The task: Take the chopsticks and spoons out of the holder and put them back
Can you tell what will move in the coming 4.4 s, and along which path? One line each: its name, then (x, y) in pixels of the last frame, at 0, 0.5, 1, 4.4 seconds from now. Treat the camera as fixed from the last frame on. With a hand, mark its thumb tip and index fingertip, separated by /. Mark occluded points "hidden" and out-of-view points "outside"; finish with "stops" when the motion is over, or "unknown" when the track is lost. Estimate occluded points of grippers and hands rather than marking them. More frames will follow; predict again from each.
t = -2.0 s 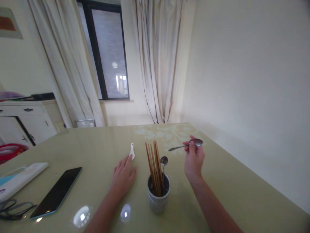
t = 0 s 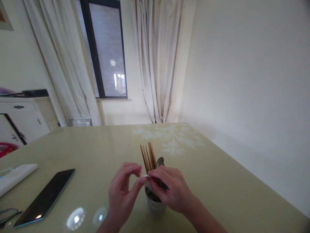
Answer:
white ceramic spoon: (146, 176) (152, 180) stops
left hand: (144, 175)/(141, 171) (147, 178)/(145, 181) (155, 197)/(148, 173) (137, 160)/(142, 164)
right hand: (149, 181)/(147, 178) (173, 157)/(168, 165) (161, 197)/(158, 162) unknown

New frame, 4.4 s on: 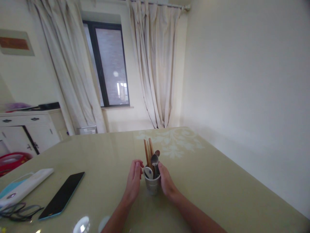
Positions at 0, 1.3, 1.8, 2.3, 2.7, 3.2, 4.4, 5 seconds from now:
metal spoon: (157, 155) hidden hidden hidden hidden hidden (156, 166) (155, 162)
bunch of wooden chopsticks: (149, 155) (148, 160) (149, 160) (161, 145) (163, 138) (164, 142) (137, 166) (134, 170)
left hand: (139, 162)/(143, 166) (148, 165)/(149, 165) (150, 166)/(151, 166) (149, 170)/(151, 166) (147, 152)/(145, 137) (162, 151)/(164, 157) (138, 170)/(137, 167) (137, 166)/(135, 163)

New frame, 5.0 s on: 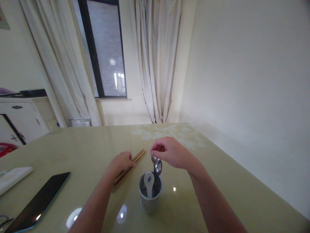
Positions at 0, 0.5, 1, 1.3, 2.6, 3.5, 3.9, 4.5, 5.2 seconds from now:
white ceramic spoon: (149, 184) (149, 184) (149, 184) (149, 184) (149, 184) (149, 184) (149, 184) (149, 172) (124, 149)
metal spoon: (155, 165) (162, 150) (158, 145) (153, 139) (131, 156) (124, 162) stops
metal spoon: (158, 172) (158, 172) (158, 172) (158, 172) (158, 166) (130, 154) (127, 156) (126, 159) (126, 159)
left hand: (132, 164)/(131, 161) (131, 164)/(130, 161) (126, 168)/(127, 162) (141, 136)/(146, 139) (127, 158)/(128, 160) (130, 152)/(130, 154) (127, 156)/(127, 157) (142, 140)/(144, 144) (122, 148)/(123, 149)
right hand: (153, 154)/(151, 156) (165, 133)/(166, 135) (167, 129)/(168, 130) (159, 140)/(160, 130) (159, 150)/(158, 153) (146, 175)/(147, 164) (152, 171)/(150, 172) (157, 156)/(156, 157) (161, 159)/(160, 160)

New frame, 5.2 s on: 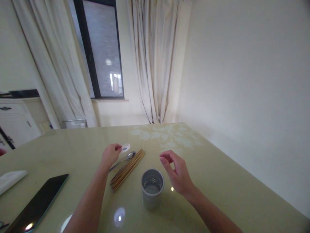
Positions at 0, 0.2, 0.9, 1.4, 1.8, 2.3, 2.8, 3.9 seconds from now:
grey utensil holder: (153, 190) (153, 190) (153, 190) (153, 190) (153, 190) (153, 190) (155, 166) (154, 164)
white ceramic spoon: (123, 150) (121, 153) (123, 160) stops
left hand: (121, 148)/(122, 149) (118, 153)/(120, 153) (124, 136)/(125, 141) (130, 162)/(125, 176) (130, 165)/(127, 175) (132, 164)/(131, 169) (130, 167)/(130, 169) (139, 133)/(141, 143)
right hand: (161, 157)/(160, 159) (165, 160)/(161, 166) (165, 157)/(164, 168) (167, 155)/(173, 166) (166, 156)/(174, 167) (167, 162)/(165, 168) (150, 174)/(153, 158) (172, 117)/(165, 124)

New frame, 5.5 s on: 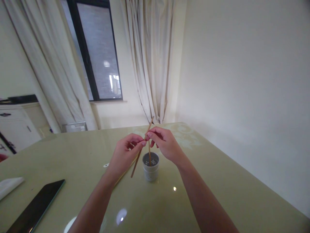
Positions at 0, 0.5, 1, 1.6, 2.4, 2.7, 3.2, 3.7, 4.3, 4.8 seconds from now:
wooden chopstick: (142, 148) (159, 138) (155, 145) (152, 146) (152, 146) (152, 146) hidden hidden hidden hidden
wooden chopstick: hidden hidden hidden (133, 155) (160, 134) (158, 142) (155, 146) hidden hidden hidden
wooden chopstick: hidden hidden hidden hidden hidden hidden hidden (137, 140) (157, 134) (158, 142)
left hand: (147, 142)/(145, 143) (132, 156)/(132, 159) (130, 165)/(130, 165) (137, 146)/(135, 150) (129, 159)/(130, 161) (126, 166)/(128, 165) (127, 167)/(128, 166) (137, 142)/(136, 144) (132, 151)/(133, 154) (124, 166)/(126, 166)
right hand: (147, 133)/(146, 138) (162, 125)/(161, 129) (154, 138)/(155, 145) (154, 134)/(155, 141) (164, 125)/(161, 129) (159, 133)/(158, 139) (156, 139)/(157, 147) (155, 130)/(154, 138) (164, 121)/(162, 126) (159, 130)/(159, 137)

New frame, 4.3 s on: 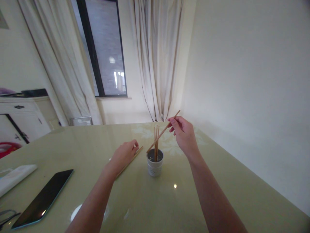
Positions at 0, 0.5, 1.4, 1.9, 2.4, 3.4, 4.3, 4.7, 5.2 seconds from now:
metal spoon: hidden hidden hidden hidden hidden hidden (129, 153) (129, 149) (150, 134)
wooden chopstick: (164, 131) (163, 139) (159, 143) hidden hidden hidden hidden hidden hidden
wooden chopstick: hidden hidden hidden (138, 135) (158, 132) (161, 143) hidden hidden hidden
wooden chopstick: hidden hidden hidden (127, 165) (127, 165) (136, 148) (165, 140) (162, 145) (162, 145)
left hand: (137, 147)/(138, 149) (129, 160)/(131, 160) (131, 161)/(132, 162) (138, 136)/(137, 139) (142, 137)/(142, 141) (136, 146)/(135, 150) (122, 156)/(124, 158) (125, 150)/(126, 152) (151, 139)/(149, 138)
right hand: (171, 118)/(168, 122) (165, 127)/(164, 133) (163, 135)/(162, 141) (164, 129)/(163, 136) (163, 122)/(162, 126) (164, 127)/(164, 137) (166, 133)/(165, 134) (168, 129)/(168, 129) (160, 130)/(156, 129)

